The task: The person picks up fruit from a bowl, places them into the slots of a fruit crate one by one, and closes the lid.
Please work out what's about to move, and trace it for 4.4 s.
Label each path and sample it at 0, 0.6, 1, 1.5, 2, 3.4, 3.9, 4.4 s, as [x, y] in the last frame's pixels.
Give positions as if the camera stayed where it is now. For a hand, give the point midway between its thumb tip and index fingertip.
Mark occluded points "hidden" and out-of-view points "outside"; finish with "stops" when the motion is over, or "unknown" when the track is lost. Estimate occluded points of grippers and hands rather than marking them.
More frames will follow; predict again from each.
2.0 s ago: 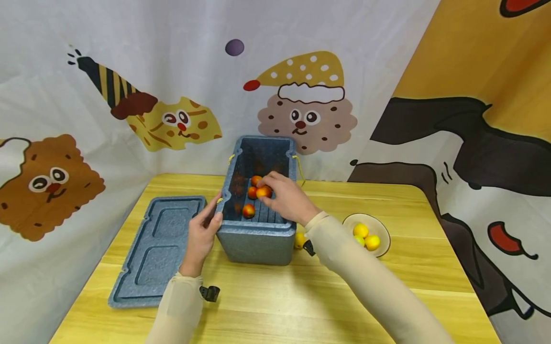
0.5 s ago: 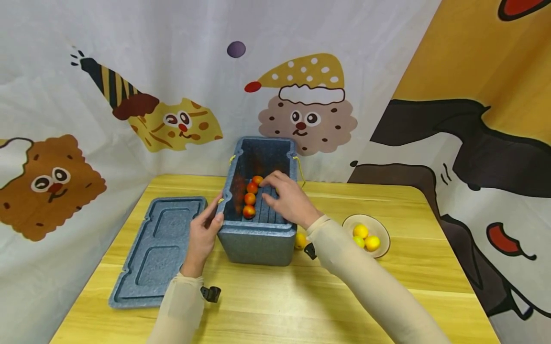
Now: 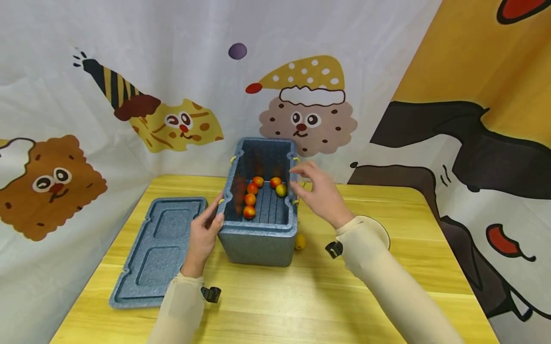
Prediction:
right hand: [291, 179] [341, 190] [355, 200] [363, 220] [362, 233] [362, 234] [364, 231] [368, 223]

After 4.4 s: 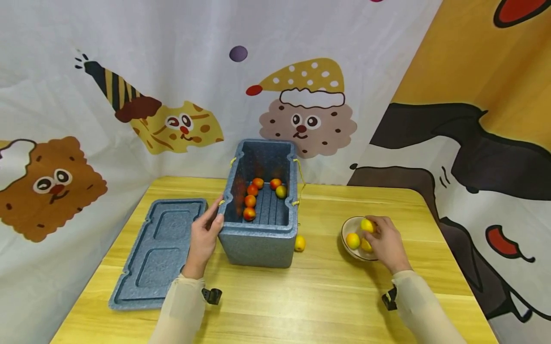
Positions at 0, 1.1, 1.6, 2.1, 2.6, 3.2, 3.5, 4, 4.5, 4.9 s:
yellow lemon: [367, 226] [293, 187] [269, 193] [261, 197] [258, 200] [267, 207] [265, 190] stops
right hand: [368, 224] [290, 187] [265, 194] [256, 200] [254, 202] [254, 201] [254, 201] [260, 197] [300, 185] [346, 196]

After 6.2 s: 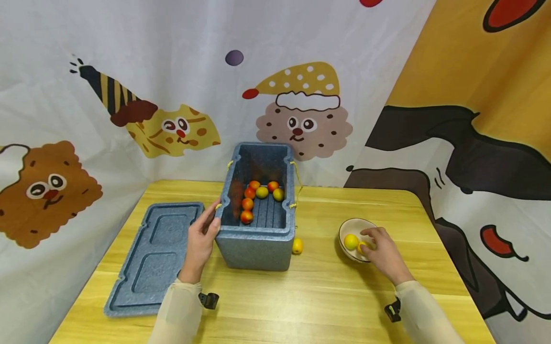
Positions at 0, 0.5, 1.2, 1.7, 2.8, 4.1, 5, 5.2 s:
yellow lemon: [362, 247] [363, 246] [363, 246] [363, 246] [363, 243] [321, 193] [272, 197] [271, 197]
right hand: [363, 240] [359, 243] [360, 245] [361, 247] [362, 244] [320, 193] [267, 197] [266, 198]

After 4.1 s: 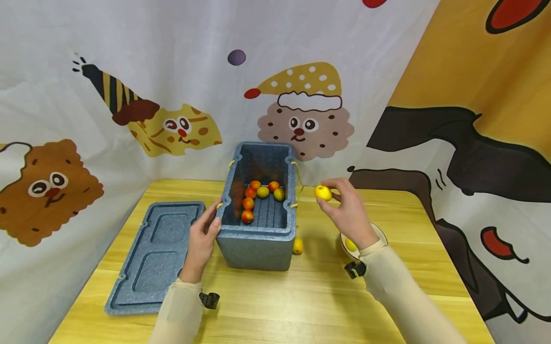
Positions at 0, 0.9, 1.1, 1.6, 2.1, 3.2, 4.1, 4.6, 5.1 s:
yellow lemon: [323, 193] [273, 197] [272, 197] [268, 199] [263, 199] [262, 223] [272, 211] [278, 204] [278, 204]
right hand: [321, 194] [269, 197] [268, 198] [263, 199] [257, 202] [253, 204] [256, 201] [279, 190] [324, 190]

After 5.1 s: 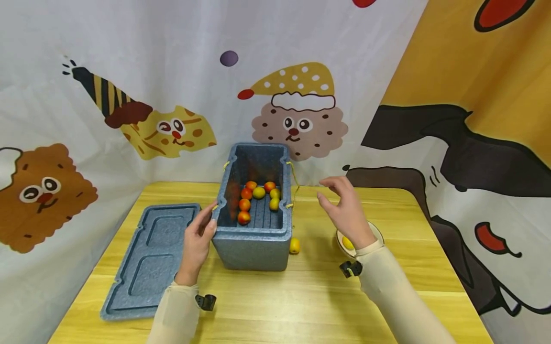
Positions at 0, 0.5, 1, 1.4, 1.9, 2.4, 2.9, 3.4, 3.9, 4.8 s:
yellow lemon: [348, 242] [348, 242] [348, 242] [348, 242] [348, 240] [347, 240] [348, 240] [350, 226] [338, 202] [292, 184]
right hand: [319, 189] [342, 203] [358, 221] [352, 229] [348, 237] [345, 241] [346, 241] [348, 224] [336, 198] [289, 181]

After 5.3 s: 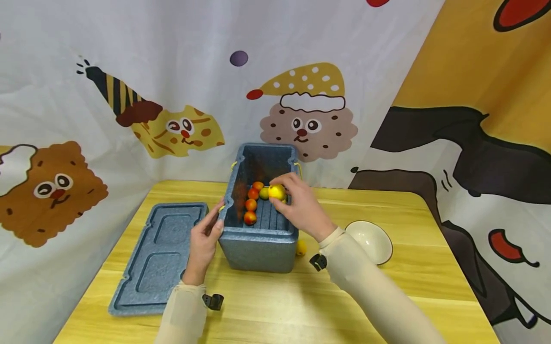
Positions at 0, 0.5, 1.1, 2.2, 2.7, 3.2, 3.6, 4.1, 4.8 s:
yellow lemon: [276, 193] [264, 203] [260, 227] hidden hidden hidden hidden hidden hidden
yellow lemon: [300, 247] [300, 247] [300, 247] [300, 247] [300, 247] [300, 247] [302, 244] [307, 245] [315, 234]
right hand: [271, 194] [258, 205] [255, 207] [315, 187] [318, 216] [300, 236] [301, 244] [304, 245] [313, 233]

